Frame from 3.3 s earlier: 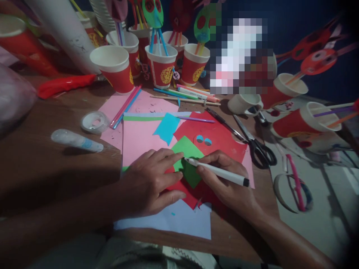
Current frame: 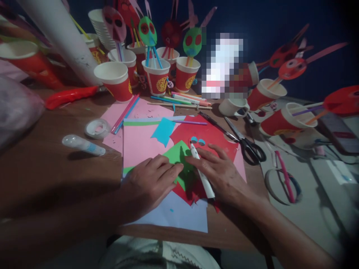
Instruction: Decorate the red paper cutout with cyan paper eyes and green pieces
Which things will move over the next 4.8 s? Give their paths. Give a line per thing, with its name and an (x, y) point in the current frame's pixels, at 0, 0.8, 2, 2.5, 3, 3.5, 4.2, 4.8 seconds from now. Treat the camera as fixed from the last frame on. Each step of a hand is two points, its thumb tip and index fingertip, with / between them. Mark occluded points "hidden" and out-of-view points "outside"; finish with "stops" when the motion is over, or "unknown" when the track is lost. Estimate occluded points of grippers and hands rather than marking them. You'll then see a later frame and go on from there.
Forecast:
white marker with black tip: (202, 170) (204, 162) (241, 195) (248, 191) (233, 188) (212, 190) (208, 186) (207, 186)
large green paper scrap: (181, 161) (186, 151) (190, 150) stops
left hand: (175, 180)/(182, 167) (167, 174)/(182, 161) (169, 177)/(180, 173) (160, 180)/(173, 179) (162, 190)/(173, 187) (164, 193)/(171, 186) (164, 194)/(173, 187) (165, 195)/(172, 188)
right hand: (202, 170)/(187, 161) (199, 164)/(190, 154) (213, 191)/(208, 183) (218, 187)/(215, 180) (209, 186)/(203, 182) (194, 189)/(190, 190) (192, 185)/(190, 184) (192, 185)/(191, 185)

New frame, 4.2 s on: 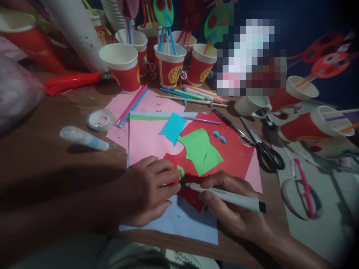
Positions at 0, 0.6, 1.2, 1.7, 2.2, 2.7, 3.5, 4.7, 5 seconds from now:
white marker with black tip: (225, 197) (224, 196) (226, 197) (229, 193) (227, 197) (226, 196) (235, 188) (227, 197) (232, 190)
right hand: (206, 192)/(204, 191) (205, 192)/(205, 193) (206, 195)/(207, 199) (207, 188)/(208, 195) (207, 193)/(209, 201) (205, 192)/(207, 199) (212, 186)/(212, 190) (204, 192)/(206, 197) (208, 185)/(209, 190)

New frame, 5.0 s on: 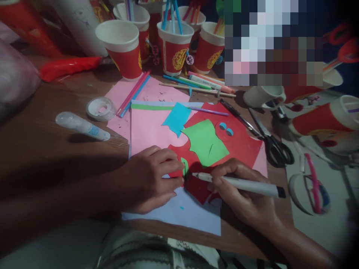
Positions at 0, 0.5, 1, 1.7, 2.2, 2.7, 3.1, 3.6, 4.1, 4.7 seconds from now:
white marker with black tip: (238, 184) (231, 187) (231, 190) (236, 185) (233, 187) (237, 179) (230, 182) (229, 186) (233, 181) (229, 182)
right hand: (212, 178)/(213, 183) (207, 182)/(209, 187) (206, 182)/(209, 188) (212, 179)/(213, 184) (209, 178)/(211, 185) (213, 174)/(213, 177) (206, 178)/(210, 181) (207, 179)/(209, 184) (210, 175)/(215, 179) (207, 178)/(211, 181)

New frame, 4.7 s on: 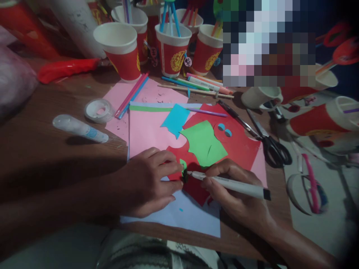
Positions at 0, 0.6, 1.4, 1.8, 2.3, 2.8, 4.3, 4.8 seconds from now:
white marker with black tip: (228, 184) (228, 181) (253, 191) hidden hidden hidden (229, 186) (230, 183)
right hand: (206, 179)/(210, 182) (205, 177)/(209, 180) (221, 186)/(219, 181) unknown

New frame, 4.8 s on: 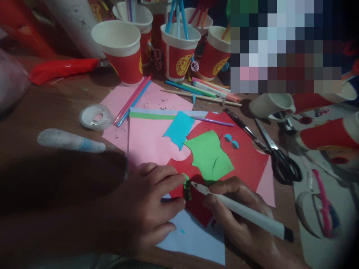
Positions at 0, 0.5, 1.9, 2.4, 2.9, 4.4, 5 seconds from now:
white marker with black tip: (241, 210) (239, 214) (237, 211) (237, 211) (240, 212) (255, 196) (246, 195)
right hand: (209, 193)/(214, 198) (207, 197)/(211, 201) (211, 196)/(210, 200) (211, 196)/(210, 199) (213, 197)/(213, 201) (234, 185)/(230, 186) (223, 186)/(223, 186)

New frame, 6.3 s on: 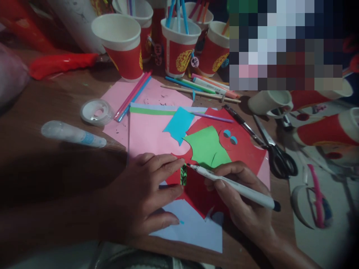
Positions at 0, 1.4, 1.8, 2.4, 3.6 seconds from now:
white marker with black tip: (233, 186) hidden hidden hidden (251, 188)
left hand: (179, 215)/(184, 194) (170, 189)/(169, 199) (169, 191)/(166, 205) (173, 198)/(189, 193) (169, 177)/(181, 164)

